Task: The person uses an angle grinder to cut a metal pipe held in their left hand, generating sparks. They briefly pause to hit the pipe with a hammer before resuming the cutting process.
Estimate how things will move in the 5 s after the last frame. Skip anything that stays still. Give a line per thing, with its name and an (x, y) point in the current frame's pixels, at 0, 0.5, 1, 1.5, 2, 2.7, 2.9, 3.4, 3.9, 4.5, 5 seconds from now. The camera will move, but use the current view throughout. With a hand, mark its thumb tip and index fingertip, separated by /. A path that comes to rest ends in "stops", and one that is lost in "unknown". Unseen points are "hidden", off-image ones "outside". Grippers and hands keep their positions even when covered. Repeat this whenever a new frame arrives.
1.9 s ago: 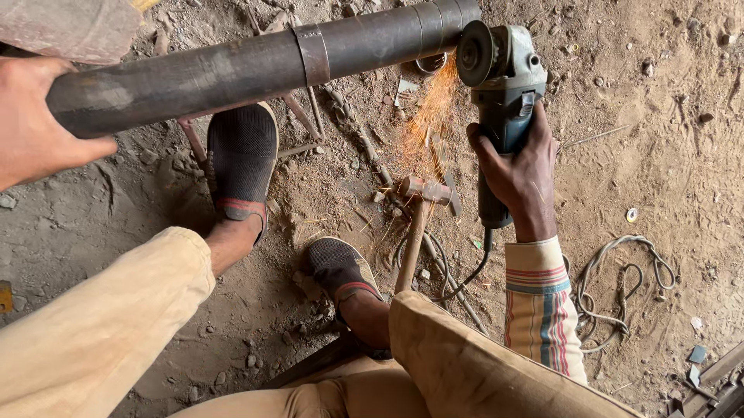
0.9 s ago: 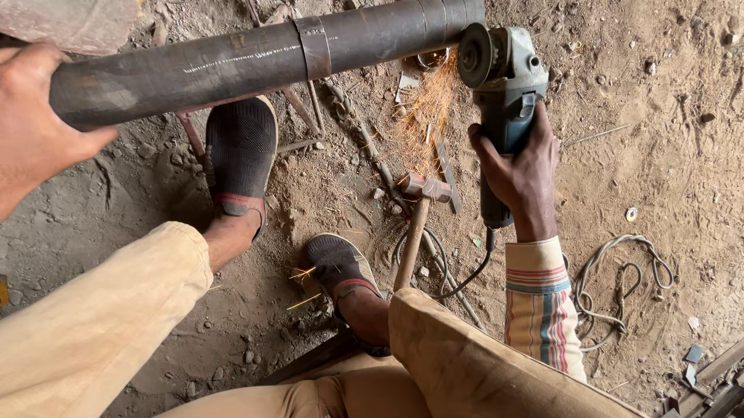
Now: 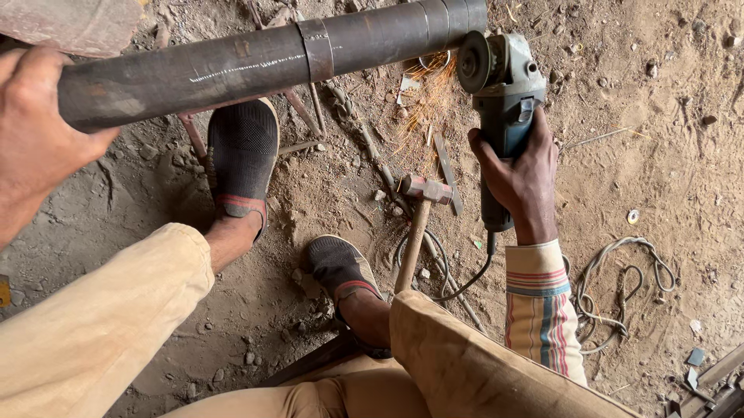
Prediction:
left hand: (117, 116)/(72, 88) (112, 127)/(80, 81) (108, 131)/(91, 83) (109, 126)/(91, 79) (110, 123)/(82, 78) (114, 117)/(81, 80) (117, 115)/(82, 80) (113, 111)/(78, 83) (111, 137)/(98, 82) (112, 124)/(102, 77) (111, 124)/(92, 80)
right hand: (475, 141)/(510, 115) (474, 140)/(517, 111) (475, 143)/(519, 113) (474, 143)/(532, 107) (482, 135)/(520, 110) (477, 136)/(509, 112) (477, 140)/(513, 113) (480, 134)/(535, 103) (481, 132)/(534, 97) (480, 132)/(528, 104) (483, 132)/(522, 109)

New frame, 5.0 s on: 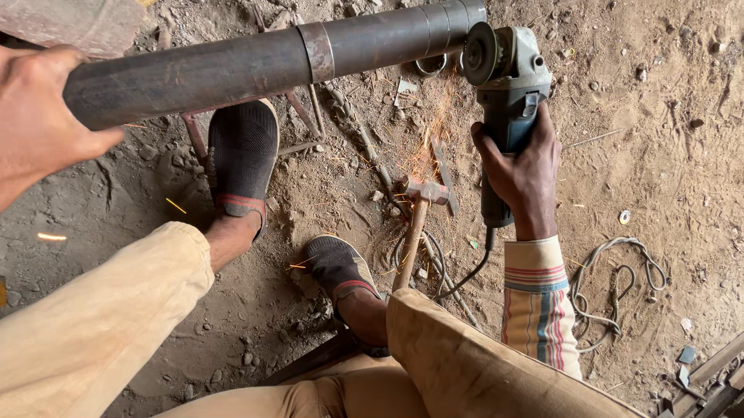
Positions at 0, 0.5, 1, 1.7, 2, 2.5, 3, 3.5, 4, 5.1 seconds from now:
angle grinder: (510, 111) (511, 111) (511, 113) (510, 114) (512, 112) (515, 108) (513, 110) (513, 111) (519, 98) (520, 100)
left hand: (113, 124)/(94, 81) (111, 113)/(88, 86) (111, 131)/(98, 90) (108, 127)/(82, 73) (113, 123)/(79, 81) (118, 127)/(80, 79) (119, 123)/(78, 84) (121, 118)/(76, 81) (120, 113)/(72, 77) (121, 107)/(68, 76)
right hand: (478, 134)/(516, 111) (478, 132)/(513, 111) (478, 137)/(522, 111) (480, 140)/(525, 114) (484, 139)/(531, 108) (482, 133)/(519, 109) (481, 133)/(533, 100) (481, 134)/(533, 100) (486, 126)/(538, 92) (486, 126)/(542, 88)

